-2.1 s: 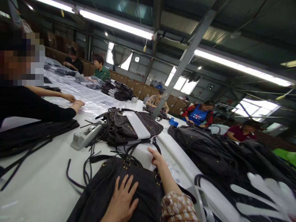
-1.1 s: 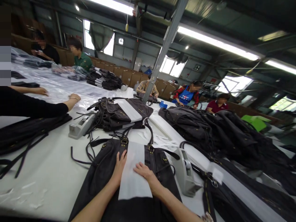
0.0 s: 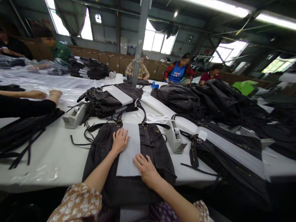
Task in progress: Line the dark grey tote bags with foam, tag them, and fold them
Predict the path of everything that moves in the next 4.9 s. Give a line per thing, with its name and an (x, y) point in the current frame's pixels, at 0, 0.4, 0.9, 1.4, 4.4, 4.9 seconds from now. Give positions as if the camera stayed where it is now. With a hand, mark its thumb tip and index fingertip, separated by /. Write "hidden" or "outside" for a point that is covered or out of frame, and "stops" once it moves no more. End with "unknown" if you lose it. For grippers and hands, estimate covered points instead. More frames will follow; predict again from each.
dark grey tote bag: (129, 163) (129, 163) (129, 163) (129, 163) (142, 152) (141, 152)
long white foam strip: (129, 150) (131, 146) (138, 138) (131, 142) (131, 105) (131, 105)
left hand: (128, 136)/(127, 130) (130, 143)/(128, 135) (134, 177)/(132, 163) (130, 181)/(132, 169) (155, 140)/(153, 141) (154, 136)/(152, 136)
right hand: (141, 172)/(133, 159) (143, 171)/(133, 159) (144, 166)/(136, 156) (142, 173)/(133, 164) (149, 148)/(147, 140) (160, 138)/(159, 144)

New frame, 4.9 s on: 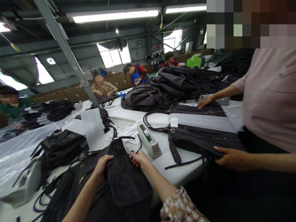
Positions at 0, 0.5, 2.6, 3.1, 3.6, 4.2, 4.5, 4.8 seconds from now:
dark grey tote bag: (99, 188) (103, 181) (97, 197) (52, 214) (21, 217) (41, 210) (39, 214) (35, 218)
left hand: (114, 156)/(115, 157) (115, 158)/(115, 160) (131, 151)/(126, 143) (67, 176)/(70, 174) (52, 197)/(55, 199) (54, 194)/(55, 189) (57, 183)/(62, 173) (47, 188)/(52, 177)
right hand: (130, 151)/(132, 158) (138, 147)/(138, 152) unknown

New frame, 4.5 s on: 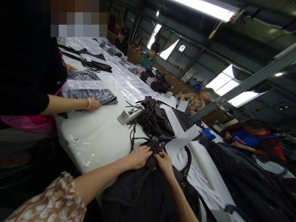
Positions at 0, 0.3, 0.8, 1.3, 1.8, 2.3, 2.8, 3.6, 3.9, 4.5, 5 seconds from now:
dark grey tote bag: (148, 191) (148, 191) (152, 194) (143, 195) (147, 192) (142, 193) (143, 194) outside outside (161, 179) (162, 171)
left hand: (147, 157)/(151, 153) (138, 147)/(143, 142) (130, 176)/(133, 178) (117, 164)/(119, 162) (134, 208)/(134, 185) (121, 189)/(120, 187) (131, 173)/(127, 183) (124, 192)/(129, 177) (147, 188)/(143, 171) (168, 146)/(165, 143) (167, 140)/(174, 139)
right hand: (153, 154)/(155, 155) (159, 161)/(158, 149) (153, 167)/(150, 169) (148, 166)/(142, 164) (139, 163)/(137, 157) (137, 142)/(132, 143) (135, 146)/(138, 154) outside outside (184, 182)/(188, 181) (181, 180)/(185, 178)

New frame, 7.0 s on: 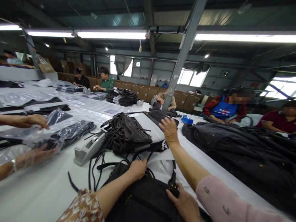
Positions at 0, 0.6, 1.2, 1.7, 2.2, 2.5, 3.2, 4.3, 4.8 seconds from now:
dark grey tote bag: (143, 200) (149, 198) outside outside outside outside outside outside outside
left hand: (147, 164)/(145, 161) (149, 153)/(146, 153) (129, 172)/(128, 164) outside outside outside outside outside outside

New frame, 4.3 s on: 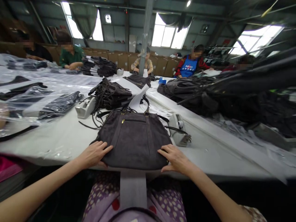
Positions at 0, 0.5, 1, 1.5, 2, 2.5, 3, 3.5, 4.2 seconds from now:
dark grey tote bag: (134, 140) (135, 131) (133, 136) (133, 134) (135, 134) (136, 135) (136, 132) (135, 132) (133, 129)
left hand: (106, 165)/(113, 148) (108, 140)/(103, 136) (114, 156)/(114, 143) (122, 145)/(116, 140) (126, 158)/(124, 148) (124, 153)/(124, 143) (123, 146)/(124, 137) (132, 136)/(130, 132) (110, 138)/(110, 139)
right hand: (162, 172)/(157, 152) (163, 143)/(166, 141) (157, 144)/(160, 142) (159, 141)/(162, 140) (163, 144)/(163, 141) (164, 145)/(165, 141) (159, 142)/(161, 138) (160, 141)/(158, 137) (151, 140)/(152, 140)

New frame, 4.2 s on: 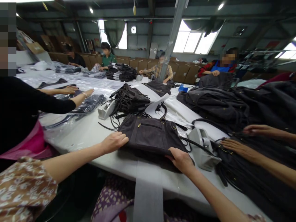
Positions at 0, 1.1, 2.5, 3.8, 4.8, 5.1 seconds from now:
dark grey tote bag: (149, 140) (145, 144) (145, 142) (143, 146) stops
left hand: (125, 145)/(124, 146) (111, 149)/(105, 133) (119, 148)/(123, 146) (130, 152)/(129, 149) (139, 159)/(142, 147) (178, 166)/(176, 162)
right hand: (167, 156)/(168, 156) (167, 157)/(167, 155) (176, 162)/(172, 157) (173, 165)/(173, 158) (181, 166)/(179, 162) (194, 175)/(198, 166)

